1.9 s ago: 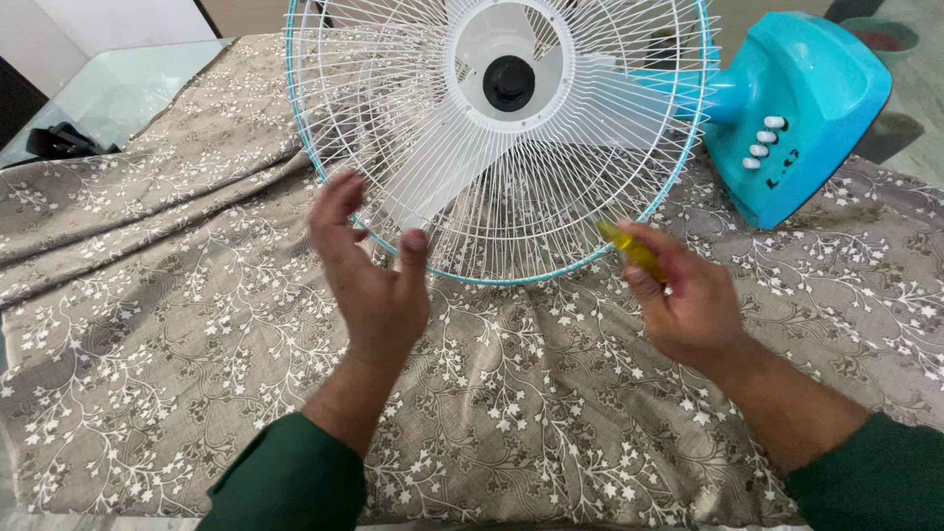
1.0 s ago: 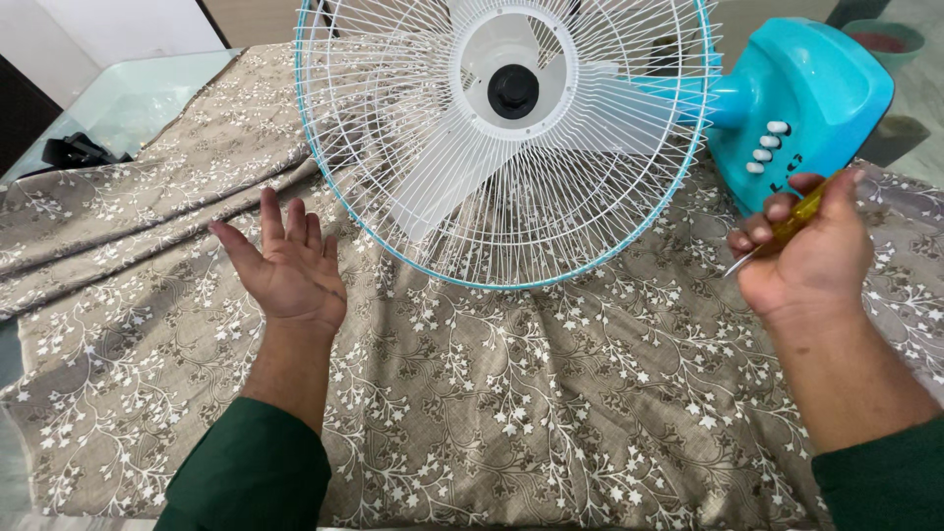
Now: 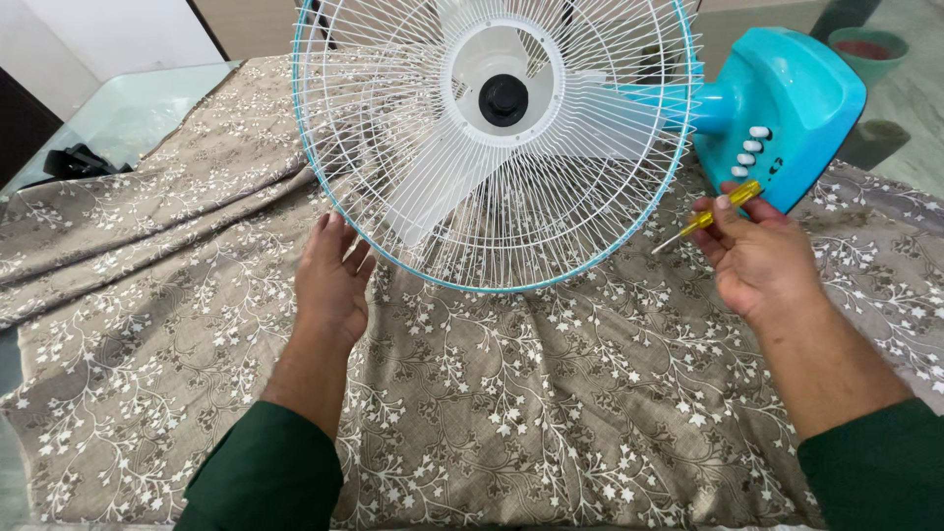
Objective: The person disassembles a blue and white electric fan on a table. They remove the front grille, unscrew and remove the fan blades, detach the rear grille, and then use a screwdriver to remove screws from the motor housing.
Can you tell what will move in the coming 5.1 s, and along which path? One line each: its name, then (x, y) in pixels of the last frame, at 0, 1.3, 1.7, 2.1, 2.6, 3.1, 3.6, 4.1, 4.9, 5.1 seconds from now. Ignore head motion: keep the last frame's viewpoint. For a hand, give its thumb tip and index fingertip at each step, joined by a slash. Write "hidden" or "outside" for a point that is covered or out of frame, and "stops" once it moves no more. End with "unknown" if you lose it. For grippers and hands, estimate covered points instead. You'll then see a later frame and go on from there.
yellow screwdriver: (708, 217) (710, 197) (713, 191) (743, 153) (774, 105) (709, 155) (712, 150) (703, 152) stops
blue-rimmed front fan grille: (501, 80) (506, 81) (505, 82) (502, 97) (506, 103) (496, 99) stops
left hand: (332, 221)/(334, 210) (347, 192)/(308, 172) (336, 160)/(299, 133) (337, 166)/(296, 142) (346, 174)/(307, 160) (327, 183)/(303, 176) (330, 199)/(359, 187) (331, 197)/(355, 198) (325, 196)/(351, 189) (320, 189)/(356, 186)
right hand: (721, 201)/(723, 189) (681, 179)/(681, 187) (774, 140)/(738, 154) (781, 94)/(775, 111) (788, 89)/(797, 96) (721, 177)/(722, 159) (731, 168)/(723, 171) (728, 170)/(705, 175) (708, 162)/(697, 168) (698, 164)/(694, 173)

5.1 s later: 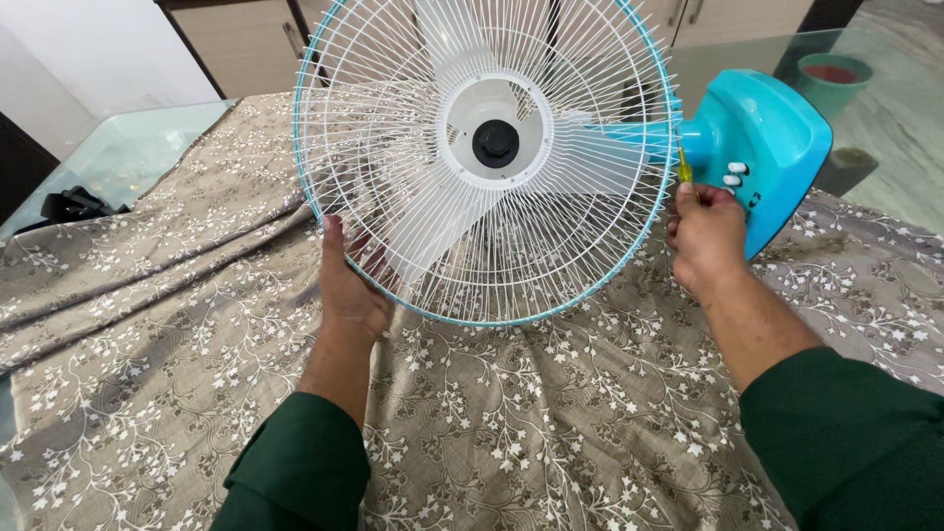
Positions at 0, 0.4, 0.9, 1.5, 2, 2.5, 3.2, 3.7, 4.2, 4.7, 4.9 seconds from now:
yellow screwdriver: (684, 171) (688, 170) (684, 167) (688, 168) (731, 169) (708, 171) (736, 154) (690, 176) (451, 222) (293, 290) (280, 301)
blue-rimmed front fan grille: (494, 130) (495, 131) (494, 132) (498, 131) (492, 128) (498, 126) (509, 103) (423, 148) (182, 251) (62, 366) (90, 379)
left hand: (328, 222)/(361, 217) (324, 219)/(360, 210) (328, 222)/(363, 215) (332, 222)/(366, 215) (313, 211)/(286, 189) (333, 222)/(302, 183) (334, 224)/(297, 184) (244, 306)/(206, 262) outside outside outside
right hand: (686, 185)/(683, 193) (689, 184)/(685, 195) (687, 175)/(685, 186) (701, 172)/(685, 187) (709, 164)/(690, 170) (702, 160)/(678, 139) (731, 141)/(696, 110) (675, 166)/(658, 137) (425, 223)/(425, 185) (269, 304)/(274, 272) (254, 312)/(253, 295)

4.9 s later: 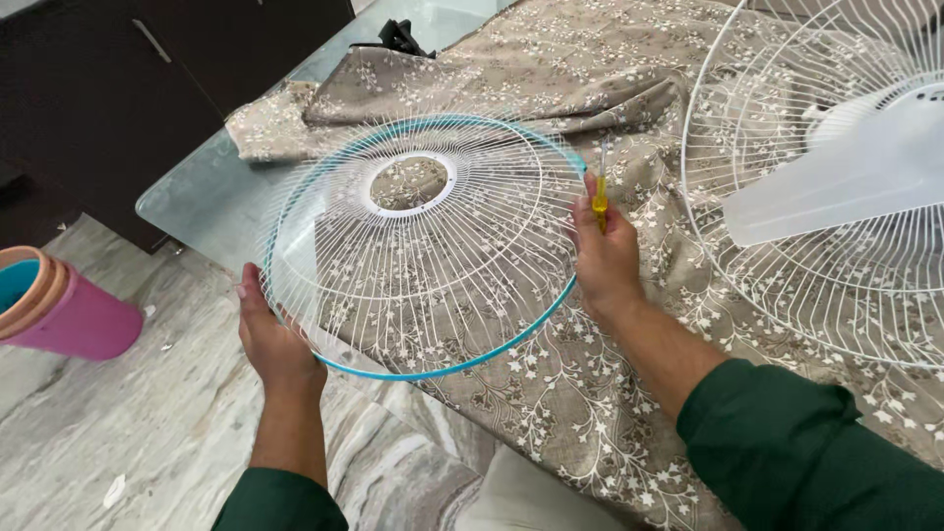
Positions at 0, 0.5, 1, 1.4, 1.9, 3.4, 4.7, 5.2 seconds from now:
yellow screwdriver: (600, 199) (589, 204) (626, 237) (704, 305) outside outside stops
translucent three-blade fan propeller: (922, 155) (922, 155) (922, 155) (922, 155) (922, 155) (886, 172) (913, 156) (919, 158)
black blade cap: outside outside outside outside outside (907, 168) (941, 155) (940, 157)
blue fan body with white rear grille: (900, 221) (900, 221) (900, 221) (900, 221) (900, 221) outside outside outside
left hand: (238, 289)/(256, 261) (293, 262)/(277, 251) (389, 234)/(359, 208) (650, 266)/(636, 224) (828, 317)/(817, 308) (663, 213)/(683, 192) outside/(911, 66) outside/(906, 74)
right hand: (581, 198)/(575, 180) (571, 208)/(576, 193) (608, 245)/(598, 244) (693, 318)/(707, 303) outside outside (939, 144)/outside outside

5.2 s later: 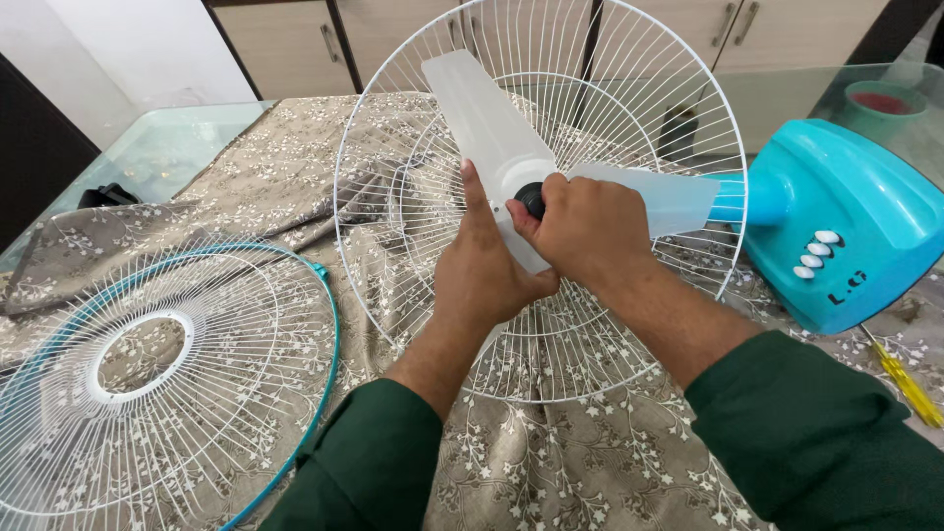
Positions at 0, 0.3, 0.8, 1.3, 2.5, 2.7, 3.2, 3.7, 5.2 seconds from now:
left hand: (552, 270)/(451, 167) (528, 281)/(461, 149) (555, 282)/(451, 174) (634, 343)/(543, 259) (515, 355)/(462, 294) (521, 363)/(466, 293) (528, 374)/(468, 292) stops
right hand: (511, 209)/(560, 213) (511, 211)/(560, 214) (518, 216)/(561, 215) (513, 201)/(562, 218) (508, 225)/(552, 204) (509, 235)/(563, 208) (529, 239)/(560, 201) (534, 245)/(550, 184) (532, 242)/(556, 185)

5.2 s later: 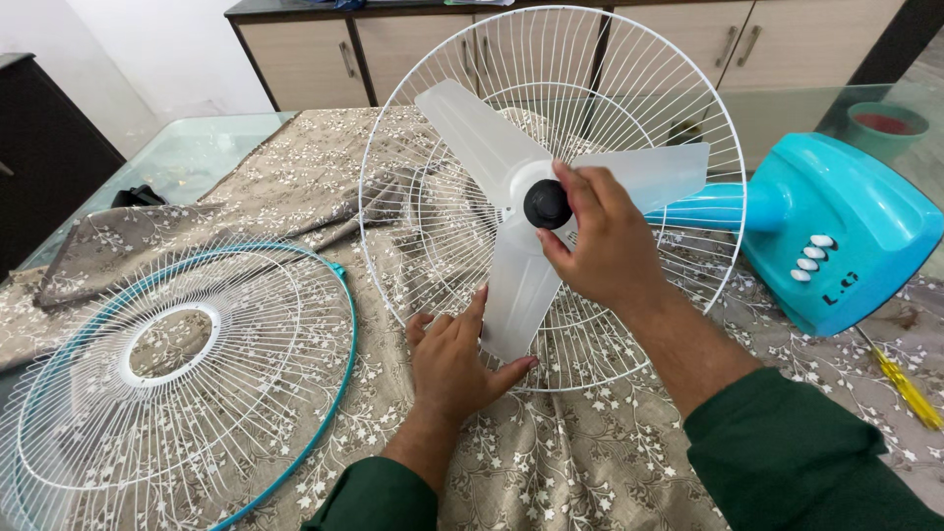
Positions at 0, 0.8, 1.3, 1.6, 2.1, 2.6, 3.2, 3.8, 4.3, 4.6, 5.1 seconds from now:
translucent three-blade fan propeller: (543, 201) (546, 204) (546, 204) (541, 199) (538, 201) (555, 175) (345, 266) (146, 359) (129, 362) stops
black blade cap: (547, 204) (603, 194) (552, 335) (554, 341) hidden hidden (523, 325) (373, 426) (369, 419) (375, 403) (374, 402)
left hand: (534, 366)/(478, 285) (534, 364)/(478, 285) (530, 251)/(484, 219) (554, 204)/(544, 209) (554, 207)/(548, 214) (568, 189)/(563, 188) (350, 305)/(334, 279) (140, 395)/(94, 376) (169, 376)/(64, 393) (242, 369)/(200, 342) (384, 419)/(373, 378)
right hand: (541, 236)/(564, 184) (592, 203)/(613, 174) (542, 347)/(549, 318) (542, 350)/(551, 317) (540, 350)/(552, 321) (541, 352)/(547, 319) (507, 327)/(517, 302) (373, 448)/(368, 399) (368, 443)/(369, 389) (368, 426)/(389, 378) (387, 416)/(401, 366)

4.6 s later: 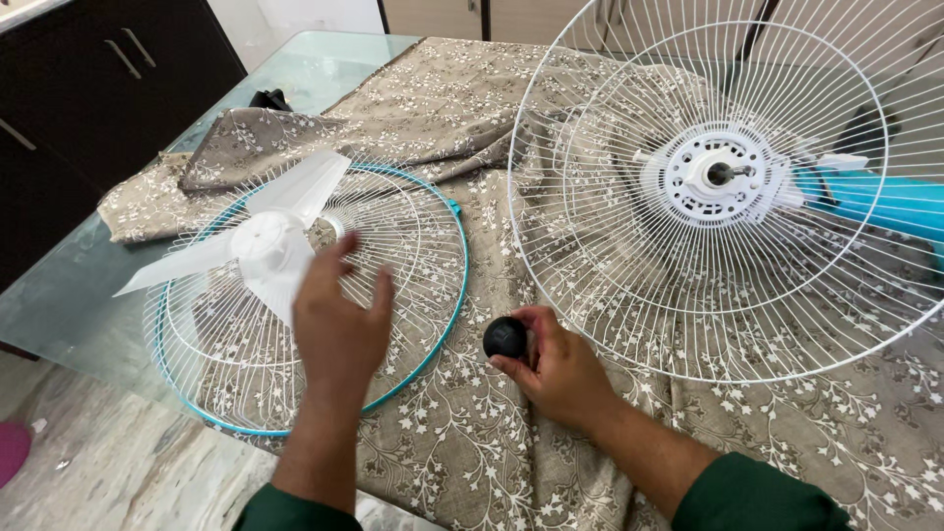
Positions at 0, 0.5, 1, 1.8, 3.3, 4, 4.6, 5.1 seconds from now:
black blade cap: (506, 339) (507, 338) (363, 230) hidden (341, 250) stops
left hand: (389, 274)/(354, 238) (516, 357)/(507, 314) (367, 236)/(370, 213) (454, 261)/(436, 247) (688, 183)/(765, 158) (695, 193)/(749, 149) (727, 200)/(728, 175) (548, 232)/(512, 210)
right hand: (492, 359)/(515, 318) (506, 354)/(529, 309) (498, 360)/(525, 305) (499, 361)/(520, 317) (716, 266)/(790, 165) (687, 270)/(789, 168) (690, 267)/(797, 173) (702, 203)/(758, 159)

